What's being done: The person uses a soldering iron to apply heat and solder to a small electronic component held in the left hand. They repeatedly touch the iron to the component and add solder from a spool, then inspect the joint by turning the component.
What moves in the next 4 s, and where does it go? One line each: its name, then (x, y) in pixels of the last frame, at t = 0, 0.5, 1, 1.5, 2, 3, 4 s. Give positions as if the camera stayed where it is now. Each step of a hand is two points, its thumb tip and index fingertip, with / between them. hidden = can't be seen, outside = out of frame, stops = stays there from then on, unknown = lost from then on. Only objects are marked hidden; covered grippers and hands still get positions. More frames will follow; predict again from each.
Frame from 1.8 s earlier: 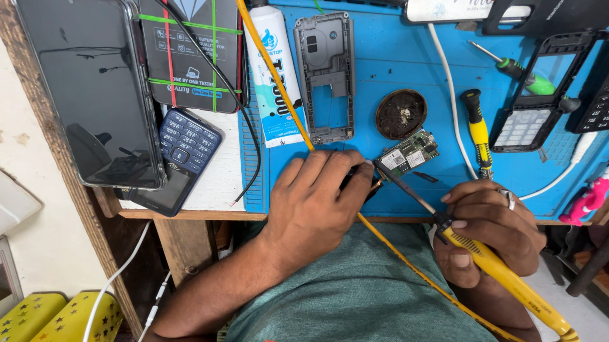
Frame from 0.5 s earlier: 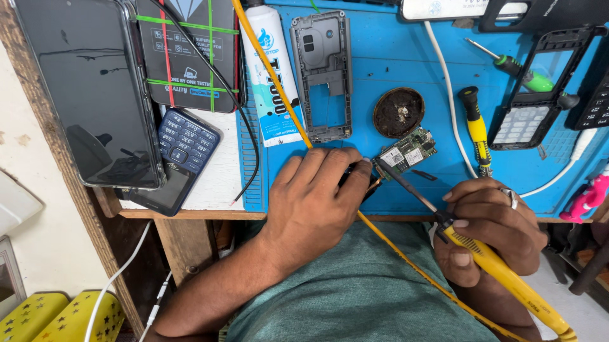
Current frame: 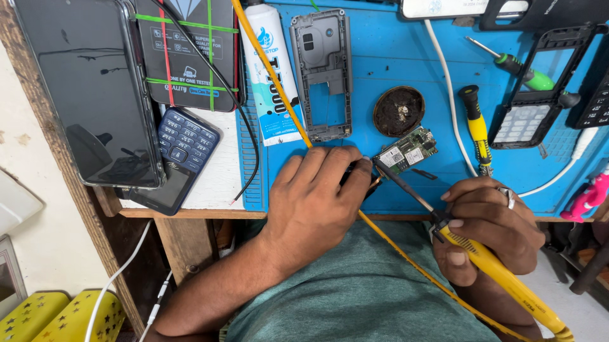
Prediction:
yellow soldering iron: (471, 248) (470, 248) (472, 249) (479, 248) (474, 247) (470, 244) (485, 245)
right hand: (462, 241)/(468, 221) (454, 236)/(460, 220) (460, 240)/(464, 222) (474, 245)/(476, 222) (465, 241)/(470, 221) (459, 232)/(464, 214) (480, 245)/(486, 222)

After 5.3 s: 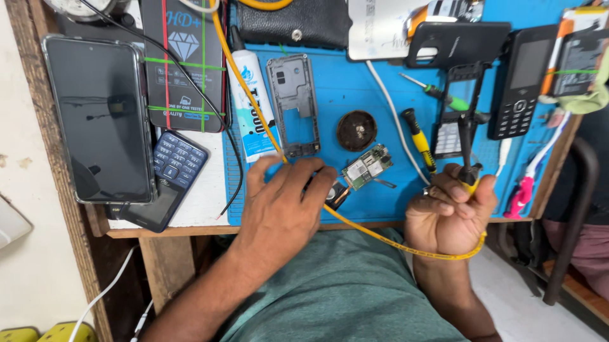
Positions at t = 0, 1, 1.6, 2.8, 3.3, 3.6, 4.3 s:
yellow soldering iron: (468, 176) (434, 202) (425, 209) (430, 229) (429, 228) (429, 228) (425, 233)
left hand: (318, 187)/(330, 172) (330, 184)/(337, 169) stops
right hand: (495, 182)/(461, 184) (427, 206)/(446, 188) (415, 210)/(430, 192) (418, 224)/(423, 211) (416, 227)/(421, 209) (417, 225)/(422, 208) (406, 227)/(415, 213)

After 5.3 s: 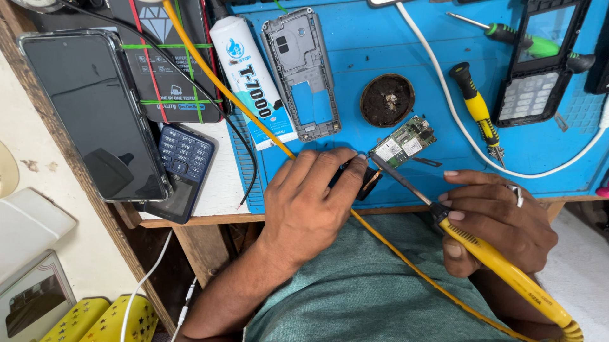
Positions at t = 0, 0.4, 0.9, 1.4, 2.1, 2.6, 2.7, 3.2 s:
yellow soldering iron: (469, 239) (469, 240) (476, 240) (472, 238) (471, 238) (470, 237) (472, 237) (486, 239)
right hand: (445, 230)/(458, 212) (445, 228)/(459, 212) (457, 233)/(468, 216) (448, 231)/(462, 212) (446, 231)/(460, 213) (446, 230)/(461, 212) (449, 231)/(463, 212) (468, 229)/(477, 212)

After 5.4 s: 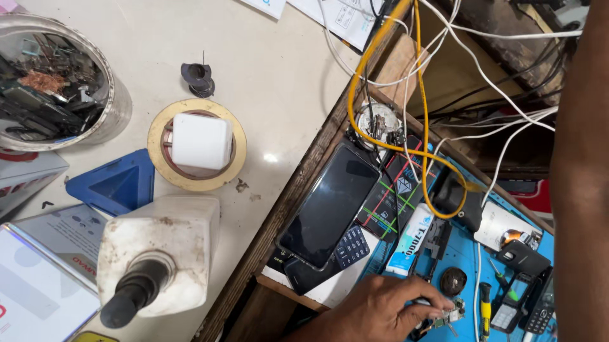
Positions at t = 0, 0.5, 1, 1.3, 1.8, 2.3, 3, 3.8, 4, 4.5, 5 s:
small thin metal blade: (471, 331) (471, 331) (471, 331) (471, 331) (470, 330) (485, 327) (506, 324) (482, 327) (476, 319) (470, 320) (470, 321)
black tweezers: (419, 303) (429, 303) (455, 314) hidden hidden hidden (477, 323) (467, 318) (466, 316) stops
green phone circuit board with wired parts: (447, 314) (447, 314) (447, 314) (447, 314) (447, 314) (447, 314) (456, 317) (440, 329) hidden hidden hidden
left hand: (437, 311)/(438, 300) (447, 316)/(443, 306) (467, 313)/(470, 303) (472, 339)/(479, 335) (458, 327)/(457, 314) (462, 318)/(461, 311) (489, 330)/(491, 327) (481, 322)/(477, 322) (478, 319)/(476, 318) stops

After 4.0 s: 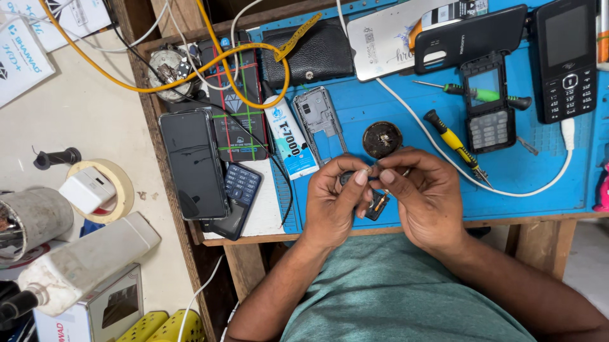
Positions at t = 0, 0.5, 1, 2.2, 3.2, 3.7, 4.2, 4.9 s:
left hand: (360, 173)/(369, 172) (358, 177)/(366, 177) (358, 177)/(365, 176) (350, 184)/(358, 184) (351, 181)/(359, 180) (350, 178)/(358, 176) stops
right hand: (388, 176)/(386, 165) (381, 183)/(380, 173) (380, 183)/(380, 176) (373, 194)/(375, 184) (369, 192)/(371, 182) (369, 187)/(371, 177) (364, 185)/(367, 176) (366, 185)/(365, 176)

